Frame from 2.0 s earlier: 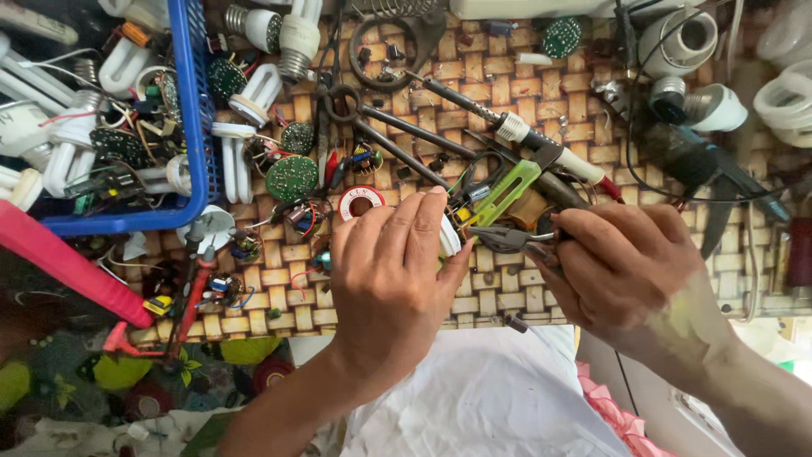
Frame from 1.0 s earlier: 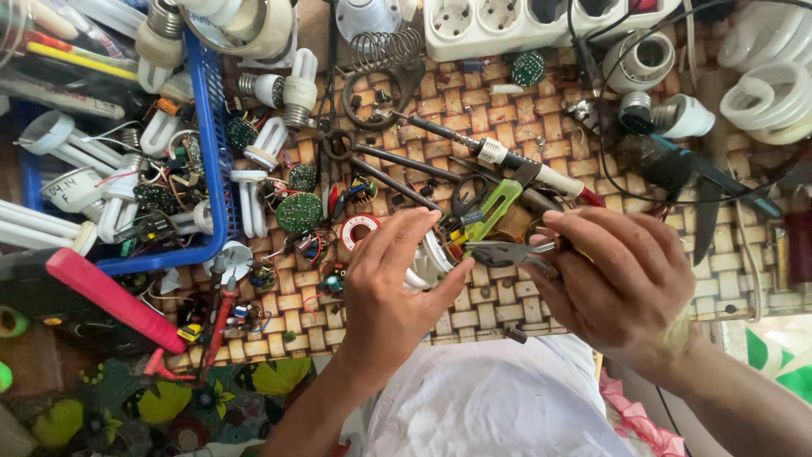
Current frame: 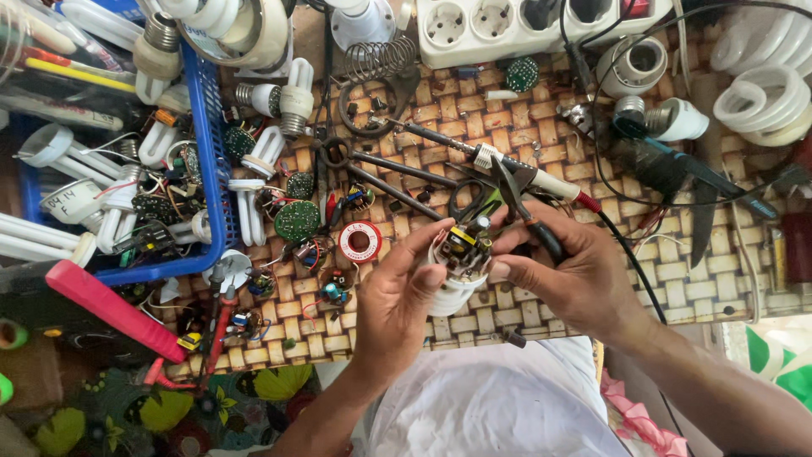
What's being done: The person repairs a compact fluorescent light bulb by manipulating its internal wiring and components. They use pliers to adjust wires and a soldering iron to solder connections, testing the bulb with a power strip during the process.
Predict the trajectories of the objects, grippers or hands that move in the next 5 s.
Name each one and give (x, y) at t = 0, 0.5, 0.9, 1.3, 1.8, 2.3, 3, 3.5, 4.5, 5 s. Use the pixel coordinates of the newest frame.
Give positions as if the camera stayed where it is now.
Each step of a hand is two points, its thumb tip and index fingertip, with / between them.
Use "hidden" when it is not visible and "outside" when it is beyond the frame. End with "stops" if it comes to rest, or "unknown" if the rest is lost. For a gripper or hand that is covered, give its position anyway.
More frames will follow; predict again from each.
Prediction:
white spiral fluorescent tube with cap: (450, 282) (437, 271) (431, 275) (414, 270) (418, 273) (423, 273) (421, 274) (426, 278) (427, 273) (420, 269)
small circuit board with yellow transformer: (467, 242) (470, 239) (466, 241) (436, 237) (436, 241) (439, 243) (438, 241) (444, 245) (443, 244) (439, 238)
black-handled needle-nose pliers: (525, 213) (529, 211) (513, 222) (512, 256) (491, 257) (494, 262) (503, 271) (499, 261) (500, 256) (505, 265)
left hand: (436, 270)/(450, 225) (477, 291)/(443, 227) (485, 280)/(438, 224) (453, 253)/(413, 219) (450, 258)/(413, 224) (455, 263)/(419, 227) (451, 261)/(416, 227) (458, 263)/(423, 229) (458, 259)/(425, 226) (453, 254)/(417, 223)
right hand: (492, 270)/(495, 253) (503, 252)/(502, 246) (490, 264)/(487, 255) (504, 270)/(528, 261) (486, 267)/(516, 261) (494, 271)/(539, 279) (501, 285)/(545, 294) (496, 273)/(539, 284) (492, 267)/(535, 278) (499, 279)/(539, 291)

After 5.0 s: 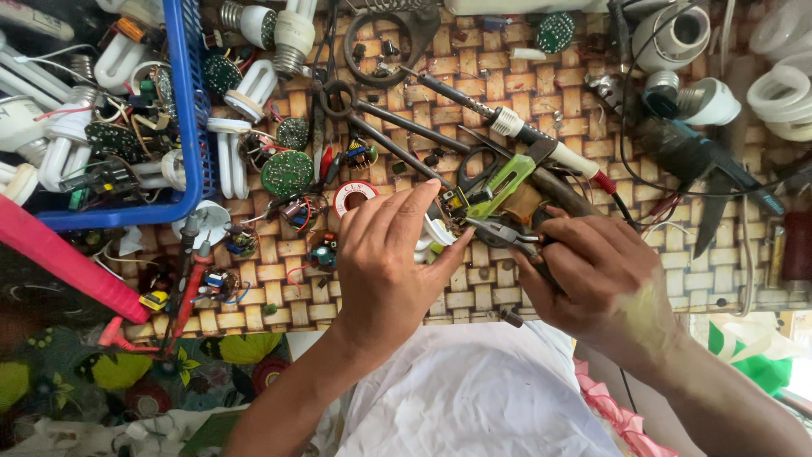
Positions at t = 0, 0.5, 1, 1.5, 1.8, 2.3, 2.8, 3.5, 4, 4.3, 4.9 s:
white spiral fluorescent tube with cap: (431, 237) (439, 242) (435, 241) (432, 253) (430, 258) (427, 255) (431, 254) (435, 249) (439, 250) (440, 246) (444, 243)
small circuit board with yellow transformer: (455, 204) (460, 212) (465, 209) (467, 222) (460, 223) (456, 220) (457, 219) (459, 214) (463, 215) (464, 214) (465, 209)
black-handled needle-nose pliers: (523, 240) (521, 231) (529, 240) (548, 248) (534, 262) (523, 261) (525, 259) (527, 254) stops
left hand: (468, 223)/(435, 184) (475, 233)/(444, 189) (478, 232)/(445, 192) (485, 246)/(446, 200) (477, 248)/(441, 202) (468, 247)/(436, 200) (469, 247)/(437, 200) (469, 236)/(433, 197) (478, 239)/(439, 197) (476, 243)/(443, 201) (478, 231)/(444, 195)
right hand: (514, 255)/(557, 270) (512, 242)/(551, 259) (522, 253)/(555, 271) (550, 263)/(569, 272) (534, 276)/(551, 278) (516, 273)/(546, 272) (520, 269)/(560, 282) (522, 264)/(546, 273) (517, 266)/(552, 278) (520, 259)/(552, 268) (519, 267)/(531, 275)

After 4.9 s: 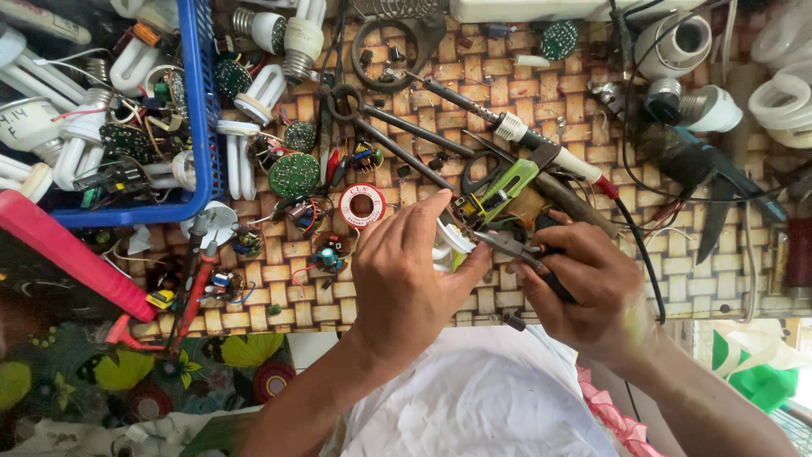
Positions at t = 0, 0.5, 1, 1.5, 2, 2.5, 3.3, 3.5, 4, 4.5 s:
white spiral fluorescent tube with cap: (448, 245) (429, 241) (430, 243) (449, 243) (461, 240) (458, 240) (480, 265) (480, 271) (482, 283) (372, 230)
small circuit board with yellow transformer: (469, 211) (458, 207) (480, 219) (516, 232) (607, 151) (621, 126) stops
black-handled needle-nose pliers: (529, 253) (578, 227) (555, 208) stops
left hand: (482, 234)/(449, 197) (482, 233)/(435, 191) (492, 254)/(451, 197) (509, 264)/(471, 197) (518, 272)/(478, 204) (510, 274)/(469, 205) (524, 296)/(492, 225) (526, 306)/(492, 231) (531, 313)/(495, 255) (430, 246)/(375, 191)
right hand: (522, 269)/(533, 278) (564, 245)/(563, 230) (538, 225)/(558, 202) (534, 241)/(538, 220) (624, 164)/(628, 144) (624, 137)/(634, 116) (530, 253)/(526, 243) (536, 252)/(524, 250) (535, 269)/(528, 264) (627, 150)/(641, 131)

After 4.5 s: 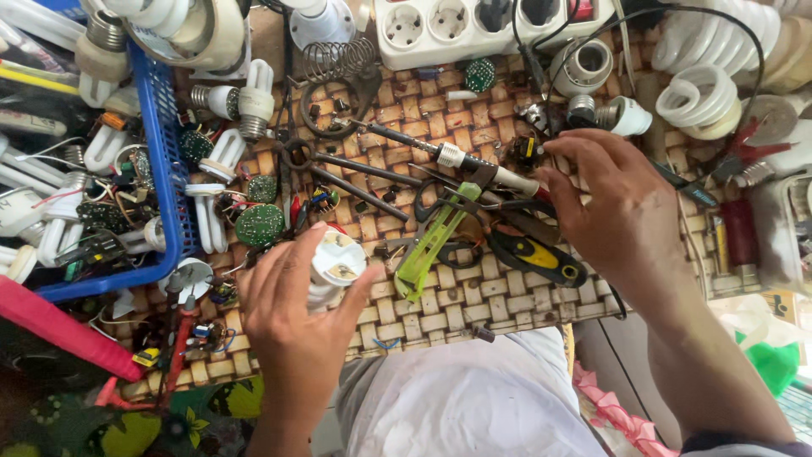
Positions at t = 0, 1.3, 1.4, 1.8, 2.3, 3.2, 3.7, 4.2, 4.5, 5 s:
white spiral fluorescent tube with cap: (330, 267) (270, 284) stops
small circuit board with yellow transformer: (525, 152) (417, 207) (402, 226) (375, 245) (381, 252) (380, 244) (386, 238) (394, 249) (389, 247) (402, 250)
soldering iron with white, black and red handle: (464, 161) (464, 161) (464, 161) (464, 161) (465, 162) (474, 141) (477, 148) stops
left hand: (381, 274)/(322, 232) (345, 277)/(326, 253) (366, 282)/(354, 226) (352, 249)/(375, 213) (353, 251)/(383, 226) (359, 246)/(393, 224) (364, 254)/(379, 218) (373, 263)/(402, 235) (370, 261)/(390, 233) (384, 269)/(390, 234)
right hand: (545, 165)/(552, 147) (446, 211)/(445, 194) (435, 221)/(433, 209) (479, 182)/(475, 167) (493, 178)/(482, 153) (485, 155)/(484, 124) (424, 275)/(421, 235) (447, 219)/(448, 215) (453, 222)/(461, 211) (440, 243)/(441, 240)

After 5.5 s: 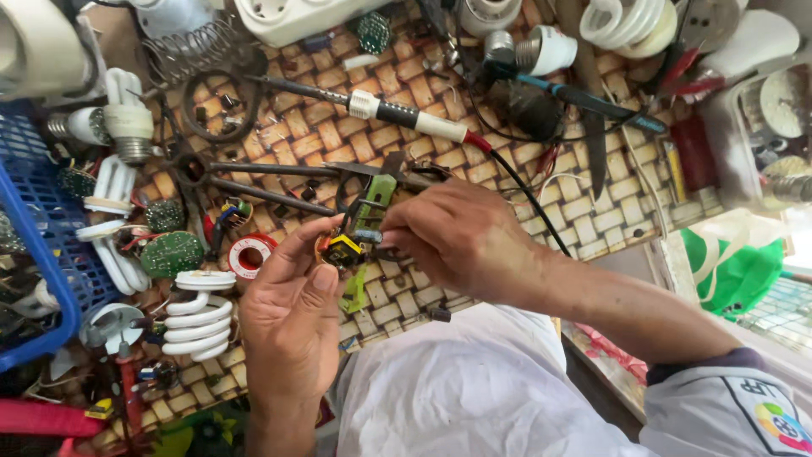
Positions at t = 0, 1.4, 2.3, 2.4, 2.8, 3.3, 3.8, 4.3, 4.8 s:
small circuit board with yellow transformer: (344, 248) (380, 207) (418, 228) (414, 228) (424, 241) (431, 229) (421, 220) stops
test leads with alligator clips: hidden (566, 193) (518, 181) (519, 185) (511, 172) (497, 200) (477, 207) stops
left hand: (330, 271)/(326, 222) (361, 221)/(361, 183) (400, 230)/(410, 195) (395, 227)/(406, 195) (415, 233)/(422, 198) (428, 236)/(434, 196) (418, 229)/(430, 196) stops
right hand: (382, 234)/(391, 229) (541, 193)/(539, 186) (500, 204)/(501, 179) (499, 201)/(504, 178) (498, 195)/(508, 164) (481, 213)/(480, 193) (492, 213)/(477, 195) (508, 201)/(480, 195) (494, 211)/(479, 202)

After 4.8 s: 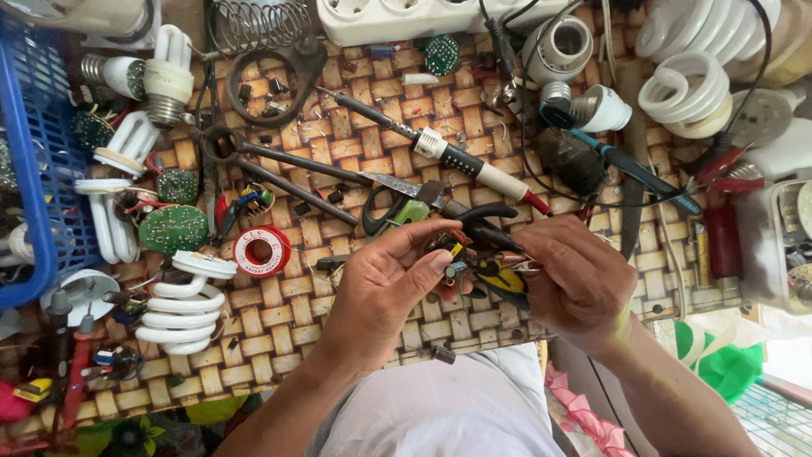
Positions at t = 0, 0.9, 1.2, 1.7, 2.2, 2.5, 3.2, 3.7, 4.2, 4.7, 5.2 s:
small circuit board with yellow transformer: (449, 251) (435, 239) (433, 242) (442, 243) (442, 246) (440, 239) (431, 230) (433, 230) (444, 238) (435, 232) (438, 233)
test leads with alligator clips: (510, 250) (577, 206) (578, 217) (555, 245) (545, 244) (550, 274) (565, 253) (573, 248) (513, 273) (509, 300) (494, 289)
left hand: (446, 258)/(460, 227) (432, 252)/(437, 217) (432, 252)/(438, 219) (436, 254)/(443, 219) (438, 257)/(448, 221) (434, 250)/(445, 217) (429, 238)/(433, 209) (429, 243)/(436, 209) (435, 252)/(438, 215) (432, 244)/(433, 210) (432, 246)/(435, 211)
right hand: (528, 255)/(511, 243) (591, 249)/(608, 202) (611, 235)/(597, 206) (582, 238)/(549, 224) (603, 216)/(545, 216) (607, 271)/(566, 260) (613, 242)/(570, 236) (643, 228)/(585, 200) (528, 278)/(508, 262) (509, 312)/(514, 304) (506, 306)/(502, 285)

